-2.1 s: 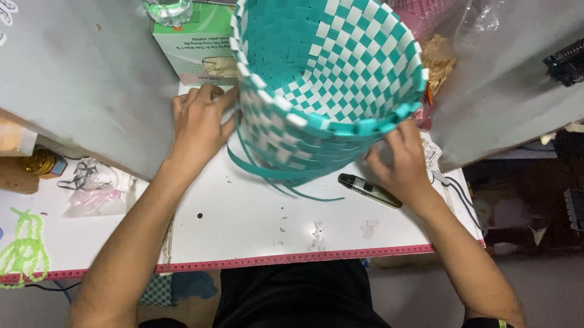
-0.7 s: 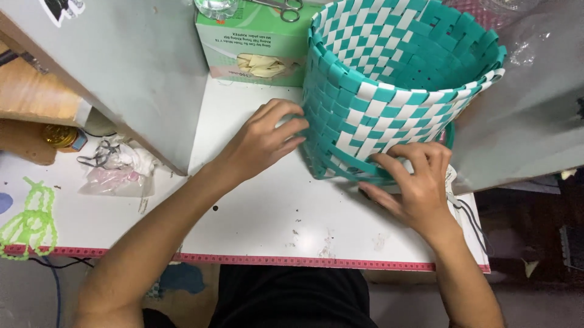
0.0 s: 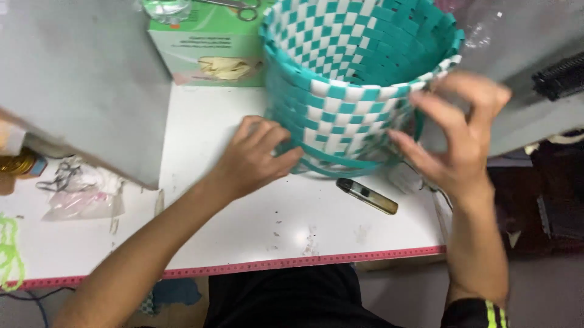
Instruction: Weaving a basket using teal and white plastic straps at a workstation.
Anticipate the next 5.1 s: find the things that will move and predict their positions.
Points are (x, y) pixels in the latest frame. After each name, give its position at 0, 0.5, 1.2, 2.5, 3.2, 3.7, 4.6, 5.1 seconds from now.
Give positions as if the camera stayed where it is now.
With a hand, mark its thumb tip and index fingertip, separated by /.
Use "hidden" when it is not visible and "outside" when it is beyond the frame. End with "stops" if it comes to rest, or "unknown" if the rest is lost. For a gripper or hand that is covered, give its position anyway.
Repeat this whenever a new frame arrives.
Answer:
teal and white woven basket: (354, 82) (316, 82) (325, 85) (325, 83) (302, 78) (293, 78) (323, 86) (328, 90)
loose teal plastic strap: (333, 161) (254, 163) (150, 166) (243, 193) (229, 207) (238, 219) (313, 220) (323, 254)
left hand: (286, 145)/(296, 151) (227, 112)/(229, 111) (211, 101)/(222, 112) (224, 150)/(248, 118) (207, 145)/(215, 165) (195, 155)/(232, 156) (278, 53)/(264, 65) (274, 60)/(255, 82)
right hand: (389, 131)/(415, 94) (264, 94)/(243, 28) (289, 114)/(239, 26) (287, 112)/(238, 47) (279, 77)/(224, 44) (261, 111)/(208, 43) (292, 181)/(275, 187) (307, 202)/(298, 216)

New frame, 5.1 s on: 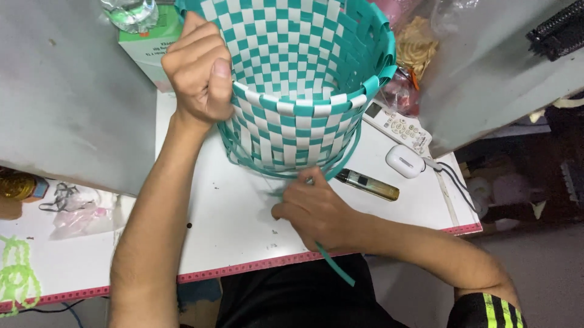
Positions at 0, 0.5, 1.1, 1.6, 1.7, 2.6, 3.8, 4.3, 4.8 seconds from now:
teal and white woven basket: (290, 82) (294, 91) (291, 91) (291, 90) (288, 91) (290, 93) (285, 90) (260, 98) (260, 92)
loose teal plastic strap: (319, 248) (282, 205) (283, 211) (287, 213) (288, 215) (296, 217) (295, 221) (235, 236) (204, 226)
left hand: (222, 60)/(214, 83) (237, 67)/(227, 88) (233, 63)/(224, 86) (238, 64)/(228, 85) (235, 63)/(226, 86) (239, 62)/(230, 84) (239, 61)/(231, 83) (156, 40)/(159, 74) (152, 39)/(159, 71)
right hand: (288, 201)/(281, 216) (311, 213)/(296, 232) (312, 233)/(302, 247) (314, 244)/(306, 251) (319, 243)/(308, 253) (345, 260)/(325, 272) (354, 276)/(342, 293) (268, 325)/(265, 319) outside

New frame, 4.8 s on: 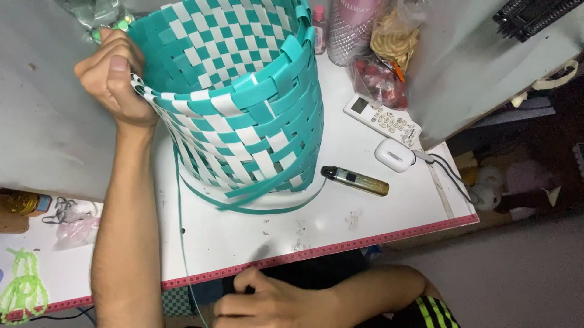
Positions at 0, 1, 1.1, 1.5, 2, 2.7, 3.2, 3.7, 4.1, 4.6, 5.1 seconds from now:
teal and white woven basket: (235, 98) (242, 98) (243, 98) (269, 85) (257, 83) (257, 81) stops
loose teal plastic strap: (182, 232) (254, 189) (262, 183) (269, 181) (262, 179) (275, 163) (281, 153) (283, 150) (275, 159) (276, 161) (266, 164)
left hand: (120, 57)/(134, 86) (123, 66)/(137, 89) (132, 65)/(145, 87) (155, 87)/(142, 76) (188, 148)/(195, 160) (201, 154)/(197, 155) (209, 147)/(208, 149) (213, 150)/(211, 151) (210, 159)/(210, 161) (217, 156)/(214, 156) (220, 158)/(216, 157)
right hand: outside (299, 168)/(306, 157) (305, 163)/(312, 151) (328, 135)/(330, 132) (329, 127)/(335, 126) (329, 131)/(331, 122) (332, 131)/(335, 132) (336, 162)/(324, 135) (329, 149)/(325, 131) (322, 145)/(318, 135) (312, 134)/(316, 147)

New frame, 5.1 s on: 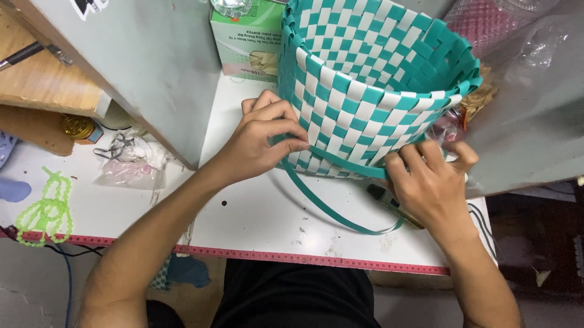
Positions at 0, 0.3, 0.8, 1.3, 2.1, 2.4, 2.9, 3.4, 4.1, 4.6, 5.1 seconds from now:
teal and white woven basket: (372, 87) (379, 89) (383, 88) (390, 94) (390, 92) (391, 94) (387, 93) (382, 92) stops
loose teal plastic strap: (349, 166) (347, 173) (355, 173) (360, 161) (386, 168) (402, 177) (394, 172) (400, 166) (398, 149) (392, 149) (377, 156)
left hand: (309, 147)/(306, 144) (317, 151)/(315, 151) (323, 157)/(323, 150) (377, 89)/(366, 62) (382, 117)/(393, 121) (398, 175)/(392, 164) (385, 171)/(388, 171) (385, 168)/(371, 163) (360, 142)/(357, 142) (359, 140)/(355, 144) (350, 147)/(351, 152)
right hand: (400, 152)/(399, 165) (373, 179)/(378, 177) (381, 156)/(400, 176) (380, 191)/(423, 183) (422, 142)/(434, 166) (406, 147)/(410, 165) (394, 177)/(394, 164) (414, 170)/(429, 165) (432, 144)/(435, 154) (417, 149)/(426, 144) (397, 169)/(394, 158)

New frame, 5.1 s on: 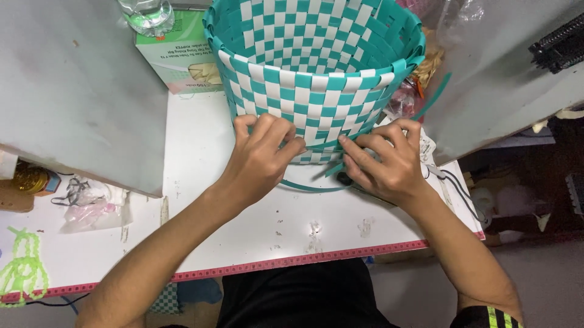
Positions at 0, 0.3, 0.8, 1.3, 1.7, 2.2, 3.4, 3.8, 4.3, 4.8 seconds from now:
teal and white woven basket: (310, 80) (315, 80) (308, 79) (309, 78) (317, 80) (318, 81) (317, 79) (318, 77) (321, 72) (328, 71)
loose teal plastic strap: (324, 146) (324, 147) (324, 151) (321, 152) (321, 151) (315, 151) (328, 138) (335, 129) (359, 104) (363, 100)
left hand: (298, 142)/(298, 148) (298, 141)/(300, 148) (294, 136)/(298, 142) (297, 137)/(301, 144) (301, 139)/(302, 148) (297, 135)/(304, 142) (299, 130)/(300, 136) (305, 123)/(304, 128) (310, 91)/(297, 107) (316, 92)/(309, 94)
right hand: (345, 155)/(340, 144) (349, 153)/(339, 142) (339, 161)/(334, 132) (341, 159)/(335, 128) (340, 153)/(332, 125) (332, 161)/(320, 139) (342, 142)/(341, 131) (352, 127)/(360, 127) (348, 143)/(359, 128) (312, 173)/(339, 126)

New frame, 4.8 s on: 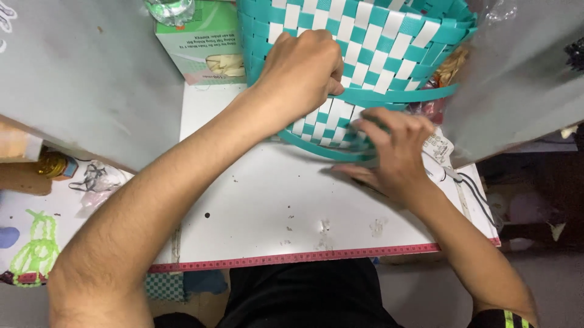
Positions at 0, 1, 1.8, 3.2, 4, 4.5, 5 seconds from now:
teal and white woven basket: (349, 66) (344, 69) (346, 69) (357, 70) stops
left hand: (335, 87)/(328, 89) (336, 91)/(330, 89) (338, 91)/(330, 91) (341, 111)/(335, 100) (343, 110)/(337, 101) (342, 105)/(344, 103) (340, 111)/(355, 100)
right hand: (328, 169)/(358, 123) (383, 136)/(383, 129) (392, 122)/(393, 128) (325, 158)/(327, 138) (321, 136)/(326, 137) (321, 138)/(327, 140) (326, 132)/(329, 137)

